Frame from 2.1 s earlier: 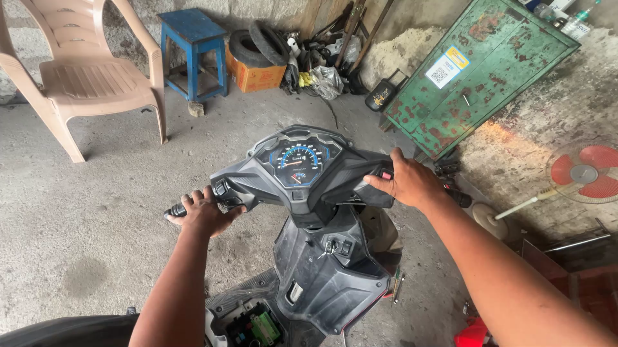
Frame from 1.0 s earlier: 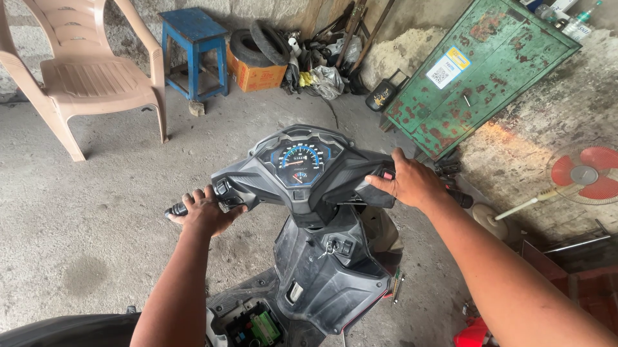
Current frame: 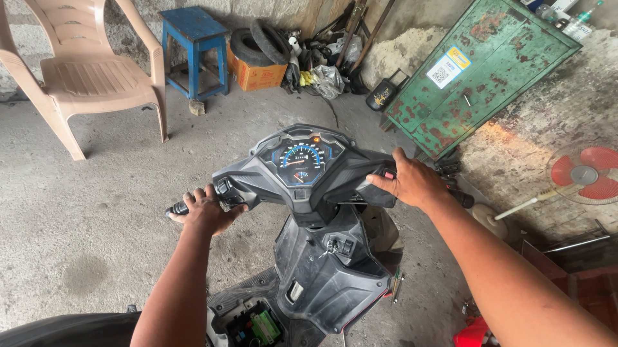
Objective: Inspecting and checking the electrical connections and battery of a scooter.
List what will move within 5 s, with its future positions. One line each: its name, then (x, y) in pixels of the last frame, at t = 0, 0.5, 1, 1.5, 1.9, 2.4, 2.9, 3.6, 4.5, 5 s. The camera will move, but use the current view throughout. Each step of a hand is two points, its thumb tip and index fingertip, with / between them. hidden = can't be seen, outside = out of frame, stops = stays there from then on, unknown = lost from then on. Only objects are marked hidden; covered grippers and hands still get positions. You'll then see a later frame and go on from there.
left hand: (249, 209)/(213, 187) (250, 209)/(213, 186) (250, 209)/(213, 187) (249, 209)/(213, 187) (250, 209)/(213, 187) (249, 209)/(213, 186) (249, 210)/(213, 188) (249, 210)/(213, 187) (248, 208)/(212, 186) (240, 178)/(222, 157)

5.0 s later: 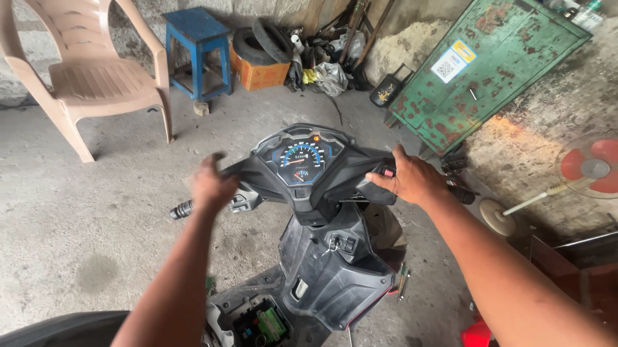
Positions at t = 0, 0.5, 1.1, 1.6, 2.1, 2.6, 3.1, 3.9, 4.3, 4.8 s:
left hand: (240, 177)/(222, 156) (318, 166)/(301, 132) (257, 205)/(221, 162) (253, 215)/(221, 171) (248, 210)/(224, 169) (250, 213)/(224, 172) (251, 212)/(226, 171) (251, 215)/(223, 169) (253, 217)/(224, 173) (254, 217)/(227, 174)
right hand: (369, 179)/(400, 150) (367, 178)/(397, 153) (368, 179)/(397, 150) (368, 178)/(396, 156) (354, 179)/(372, 140) (338, 134)/(361, 157) (330, 146)/(362, 156) (340, 135)/(364, 152) stops

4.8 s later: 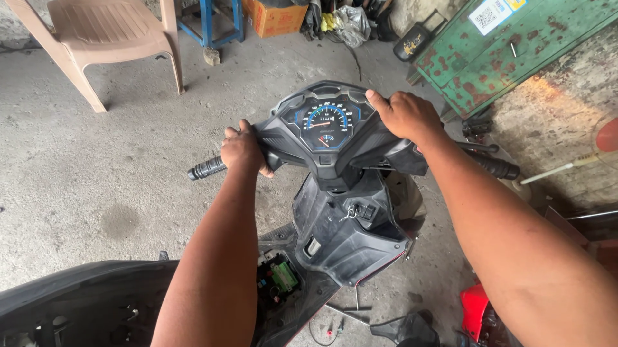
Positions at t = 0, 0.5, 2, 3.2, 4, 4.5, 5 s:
right hand: (369, 94)/(395, 114) (370, 93)/(396, 115) (370, 93)/(397, 115) (373, 88)/(396, 114) (413, 101)/(428, 121) (413, 98)/(422, 122) (414, 98)/(423, 118)

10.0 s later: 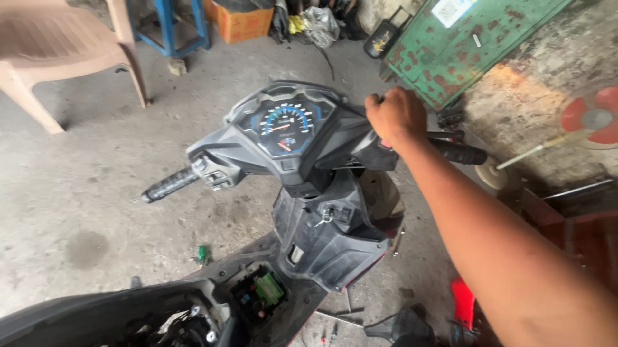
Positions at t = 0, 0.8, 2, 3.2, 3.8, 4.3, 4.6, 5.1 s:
left hand: outside/(289, 297) (245, 175)/(213, 122) (326, 201)/(321, 212) (230, 121)/(197, 109) (279, 165)/(235, 89) (278, 161)/(234, 86) (278, 164)/(235, 88) (253, 172)/(230, 91)
right hand: (375, 95)/(387, 110) (375, 87)/(387, 105) (370, 85)/(381, 104) (372, 89)/(381, 119) (376, 91)/(388, 110) (373, 87)/(380, 111) (374, 88)/(384, 109) (370, 111)/(382, 103)

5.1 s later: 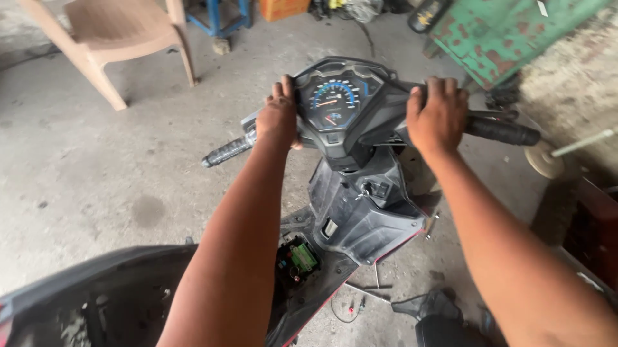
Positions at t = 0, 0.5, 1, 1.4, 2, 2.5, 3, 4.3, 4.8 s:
left hand: (298, 150)/(280, 73) (292, 151)/(263, 102) (291, 154)/(260, 111) stops
right hand: (415, 91)/(427, 84) (359, 192)/(370, 177) (365, 188)/(372, 192) (367, 194)/(368, 193) (368, 197)/(367, 194) (366, 193)/(366, 194) (347, 173)/(357, 184) (448, 86)/(468, 122) (448, 85)/(469, 117)

